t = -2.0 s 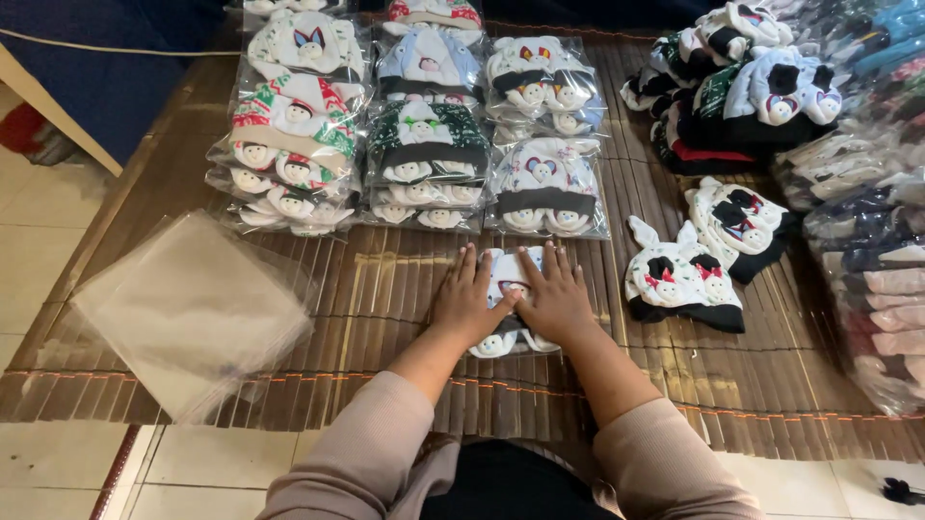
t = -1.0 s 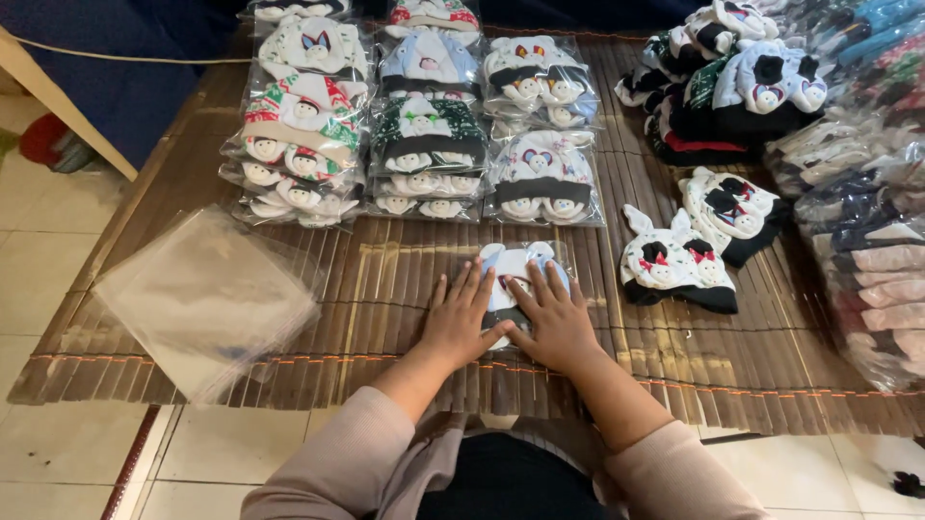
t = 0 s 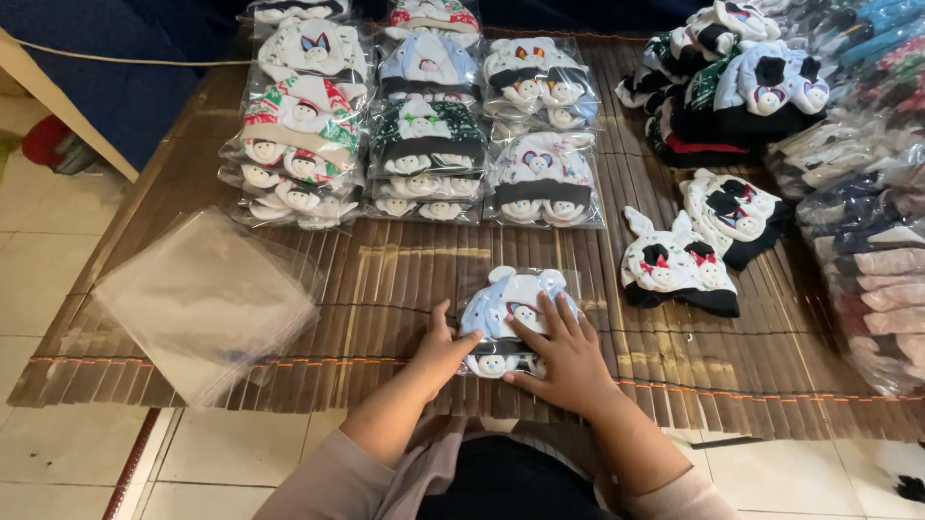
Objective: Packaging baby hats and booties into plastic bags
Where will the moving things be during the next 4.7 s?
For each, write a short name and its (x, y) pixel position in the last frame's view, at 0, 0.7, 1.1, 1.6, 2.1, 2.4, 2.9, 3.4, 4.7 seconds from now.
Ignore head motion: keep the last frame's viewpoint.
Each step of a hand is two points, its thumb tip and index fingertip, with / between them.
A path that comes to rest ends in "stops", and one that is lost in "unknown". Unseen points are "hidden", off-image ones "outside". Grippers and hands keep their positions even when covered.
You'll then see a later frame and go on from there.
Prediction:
bagged light blue hat and booties set: (517, 322) (538, 303) (560, 259) (553, 172) (557, 168) (555, 152) stops
white bunny-ear hat with black brim: (678, 269) (678, 269) (678, 269) (678, 269) (678, 269) (678, 269) (678, 269) (676, 265) (536, 301)
white bootie with red bow: (655, 266) (655, 266) (655, 266) (655, 266) (655, 266) (655, 266) (655, 266) (651, 272) (478, 277)
white bootie with red bow: (705, 264) (705, 264) (705, 264) (705, 264) (705, 264) (705, 264) (705, 264) (705, 263) (563, 283)
left hand: (478, 333)/(448, 307) (491, 313)/(484, 289) (509, 261)/(490, 242) (561, 223)/(554, 175) (547, 207)/(557, 192) (546, 193)/(560, 176) (546, 178)/(566, 150) (558, 327)/(552, 278) (474, 293)/(466, 272)
right hand: (502, 379)/(509, 316) (587, 331)/(586, 316) (611, 270)/(616, 259) (590, 183)/(605, 170) (575, 238)/(564, 184) (574, 209)/(563, 166) (567, 209)/(573, 151) (665, 326)/(647, 267) (568, 318)/(567, 309)

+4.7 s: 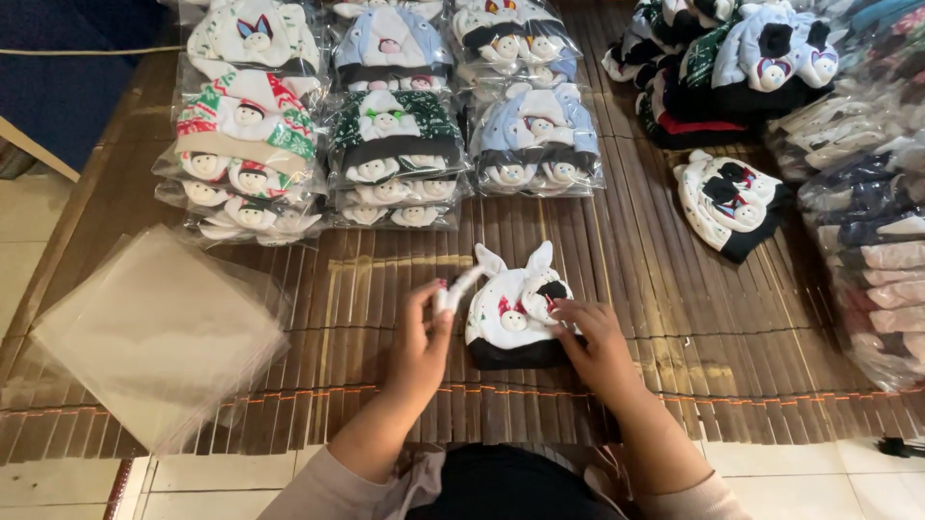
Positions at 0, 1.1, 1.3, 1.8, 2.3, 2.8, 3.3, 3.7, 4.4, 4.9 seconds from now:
white bunny-ear hat with black brim: (517, 313) (526, 308) (531, 307) (538, 301) (530, 303) (532, 310) (504, 318) (535, 301) (531, 303) (523, 305)
white bootie with red bow: (454, 293) (427, 295) (427, 295) (427, 295) (427, 295) (423, 290) (510, 282) (531, 331) (519, 342) (508, 360)
white bootie with red bow: (545, 298) (600, 291) (631, 293) (537, 338) (552, 348) (557, 359) (557, 359) (557, 359) (557, 359) (548, 361)
left hand: (449, 312)/(440, 288) (523, 327)/(536, 320) (525, 311)/(530, 302) (531, 298)/(536, 282) (519, 337)/(534, 308) (527, 318)/(513, 305) (518, 339)/(518, 326) (508, 313)/(507, 300) (511, 333)/(511, 315) (495, 344)/(507, 322)
right hand: (552, 328)/(550, 320) (608, 321)/(598, 295) (637, 304)/(634, 302) (544, 369)/(538, 334) (558, 375)/(548, 336) (421, 338)/(393, 316) (526, 295)/(525, 249) (535, 370)/(527, 339) (496, 376)/(501, 355) (566, 359)/(546, 334)

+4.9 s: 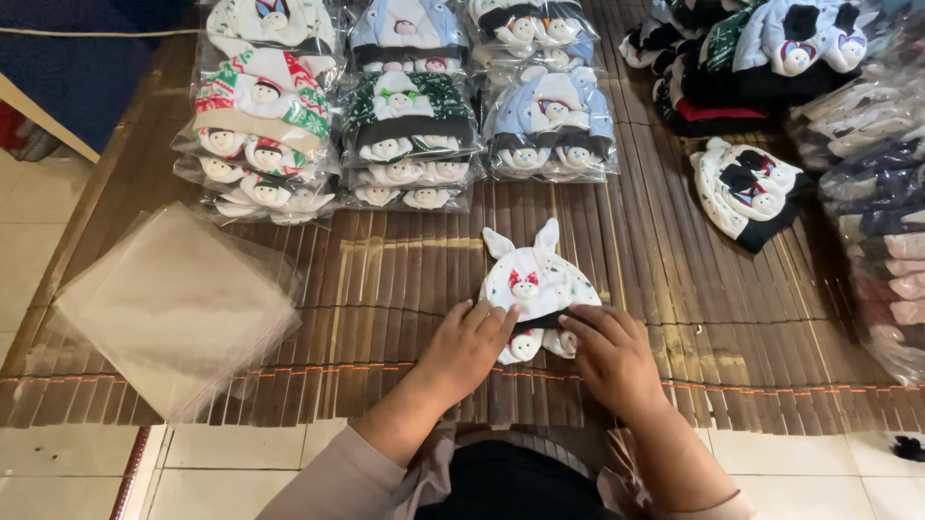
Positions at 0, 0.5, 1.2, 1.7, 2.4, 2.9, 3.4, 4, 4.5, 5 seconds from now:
white bunny-ear hat with black brim: (538, 289) (537, 291) (539, 296) (536, 295) (521, 296) (509, 301) (519, 300) (536, 297) (539, 302) (540, 289)
white bootie with red bow: (564, 342) (567, 344) (562, 350) (558, 353) (552, 357) (552, 357) (552, 357) (563, 352) (559, 361) (570, 360)
clear plastic bag: hidden hidden hidden hidden hidden (171, 309) (350, 307) (358, 325) stops
left hand: (509, 328)/(521, 306) (493, 324)/(492, 327) (489, 327)/(503, 325) (525, 293)/(526, 256) (489, 296)/(467, 250) (257, 351)/(247, 344) (407, 364)/(393, 350) (496, 321)/(467, 317) (512, 310)/(487, 296) (532, 326)/(541, 296)
right hand: (579, 345)/(561, 319) (589, 333)/(585, 323) (603, 337)/(604, 332) (546, 291)/(542, 260) (530, 300)/(535, 261) (521, 305)/(527, 266) (534, 295)/(541, 261) (573, 305)/(604, 305) (562, 312)/(592, 302) (544, 301)/(560, 281)

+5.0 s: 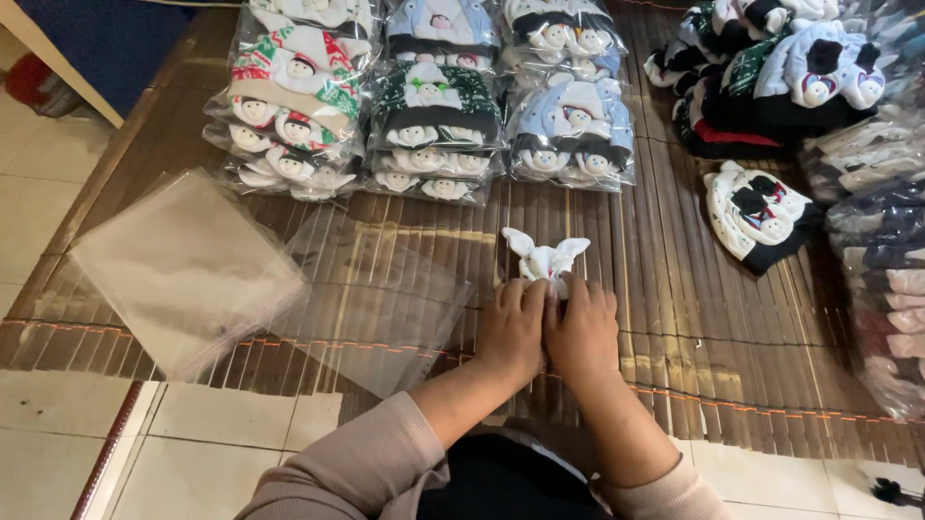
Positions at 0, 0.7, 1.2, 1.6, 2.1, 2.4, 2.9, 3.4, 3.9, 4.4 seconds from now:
white bunny-ear hat with black brim: (548, 285) (583, 302) (651, 314) (697, 323) (609, 365) (557, 389) (571, 418) (568, 382) (565, 349) (541, 322)
white bootie with red bow: (570, 359) (589, 359) (650, 375) hidden hidden hidden hidden hidden (597, 416) hidden
clear plastic bag: (376, 300) (376, 295) (428, 286) (466, 278) (460, 275) (464, 276) (466, 275) (467, 274) (477, 278) (495, 282)
left hand: (537, 319)/(549, 289) (440, 367)/(417, 336) (468, 348)/(472, 332) (489, 354)/(497, 334) (481, 340)/(485, 316) (489, 340)/(489, 336) (489, 330)/(486, 331) (494, 337)/(494, 327) (506, 343)/(513, 326) (538, 355)/(544, 333)
right hand: (550, 298)/(567, 280) (593, 318)/(598, 296) (667, 331)/(676, 312) (714, 355)/(723, 333) (643, 407)/(634, 368) (597, 417)/(572, 389) (614, 434)/(587, 411) (610, 407)/(585, 383) (592, 365)/(587, 340) (551, 371)/(592, 345)

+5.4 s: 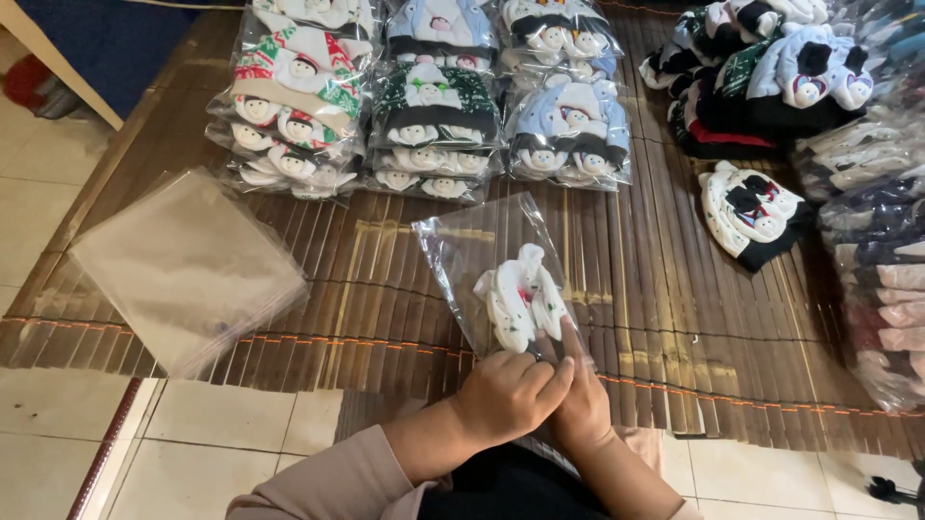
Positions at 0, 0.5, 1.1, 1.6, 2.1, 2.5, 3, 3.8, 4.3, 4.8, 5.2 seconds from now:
white bunny-ear hat with black brim: (523, 303) (533, 299) (517, 283) (528, 291) (521, 277) (522, 281) (524, 279) (529, 288) (549, 318) (554, 304) (574, 263)
white bootie with red bow: hidden hidden hidden hidden hidden (506, 335) (510, 332) (525, 331) (525, 298) (518, 277) (536, 229)
white bootie with red bow: hidden hidden hidden hidden hidden (552, 326) (555, 326) (568, 329) (571, 327) (582, 286) (600, 233)
clear plastic bag: (502, 282) (517, 280) (511, 283) (520, 291) (515, 285) (517, 295) (519, 297) (538, 306) (562, 311) (567, 275) (585, 228)
left hand: (559, 373)/(568, 360) (571, 399)/(587, 392) (553, 373)/(569, 360) (552, 374)/(561, 363) (543, 373)/(559, 363) (473, 380)/(500, 352) (498, 350)/(513, 331) (507, 339)/(529, 321) (506, 277)/(533, 251) (515, 229)/(518, 228) (521, 188)/(518, 185)
right hand: (544, 356)/(544, 330) (545, 364)/(554, 332) (531, 338)/(540, 307) (535, 369)/(525, 328) (525, 341)/(521, 301) (602, 421)/(590, 428) (573, 350)/(581, 316) (599, 344)/(612, 304) (588, 341)/(613, 297) (665, 276)/(668, 265) (692, 220)/(684, 213)

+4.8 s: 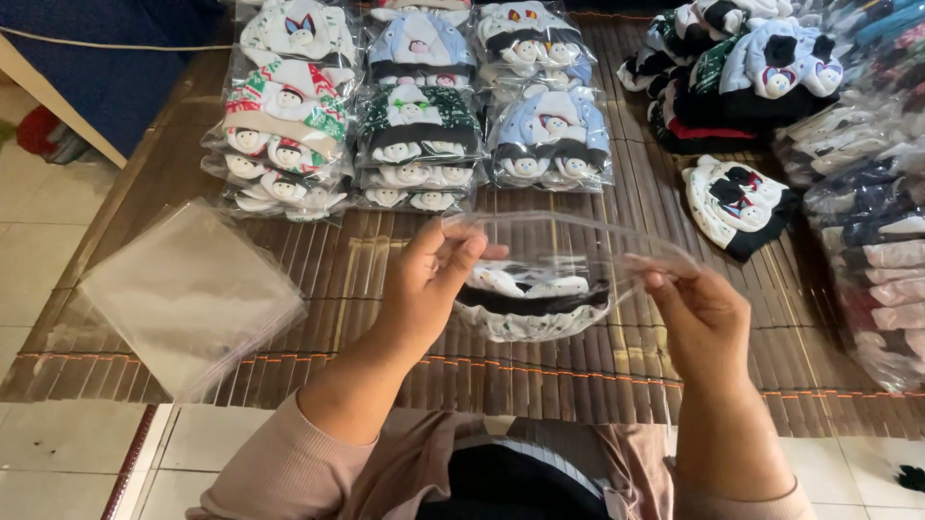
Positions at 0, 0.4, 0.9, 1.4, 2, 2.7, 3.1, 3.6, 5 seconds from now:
white bunny-ear hat with black brim: (532, 306) (553, 266) (533, 283) (540, 279) (535, 281) (535, 283) (533, 284) (533, 297) (537, 278)
white bootie with red bow: (496, 283) (514, 236) (502, 322) hidden hidden hidden (503, 330) (501, 339) (505, 296)
white bootie with red bow: (558, 287) (574, 236) (549, 331) (553, 341) (544, 341) (542, 342) (546, 339) (549, 347) (561, 303)
clear plastic bag: (542, 277) (560, 231) (533, 315) (539, 329) (530, 331) (528, 334) (529, 332) (532, 337) (538, 294)
left hand: (486, 237)/(490, 236) (494, 198)/(493, 196) (466, 373)/(479, 367) (533, 286)/(539, 243) (529, 297)/(528, 246) (527, 295)/(527, 249) (495, 263)/(492, 239) (471, 344)/(453, 311) (464, 313)/(458, 291)
right hand: (639, 272)/(642, 261) (661, 216)/(654, 210) (604, 387)/(590, 373) (539, 278)/(541, 239) (532, 291)/(544, 250) (529, 289)/(542, 252) (565, 277)/(595, 242) (603, 361)/(607, 342) (619, 329)/(625, 320)

